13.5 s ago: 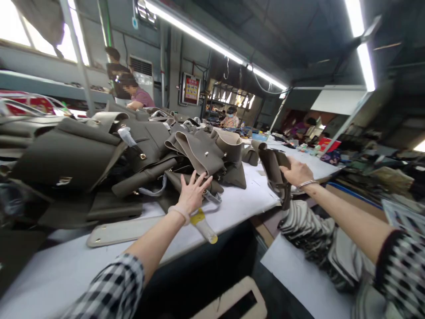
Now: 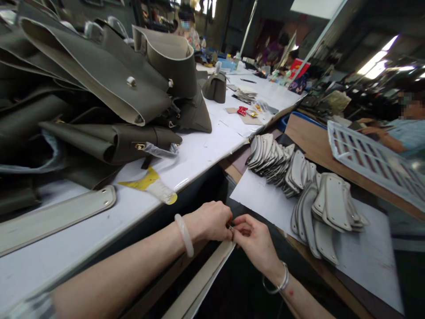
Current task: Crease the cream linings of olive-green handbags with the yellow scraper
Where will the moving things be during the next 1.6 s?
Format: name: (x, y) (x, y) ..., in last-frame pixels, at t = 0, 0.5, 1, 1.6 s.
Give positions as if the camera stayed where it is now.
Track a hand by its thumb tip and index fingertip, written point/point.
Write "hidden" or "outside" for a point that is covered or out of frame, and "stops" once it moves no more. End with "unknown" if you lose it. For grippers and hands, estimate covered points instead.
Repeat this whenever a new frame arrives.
olive-green handbag shell with wrapped handle: (174, 285) (171, 275) (173, 263) (172, 267)
cream slotted oblong frame insert: (199, 279) (198, 274) (196, 266) (196, 269)
left hand: (229, 234)/(226, 231) (227, 228)/(226, 230) (223, 227)/(227, 228) (223, 230)/(226, 231)

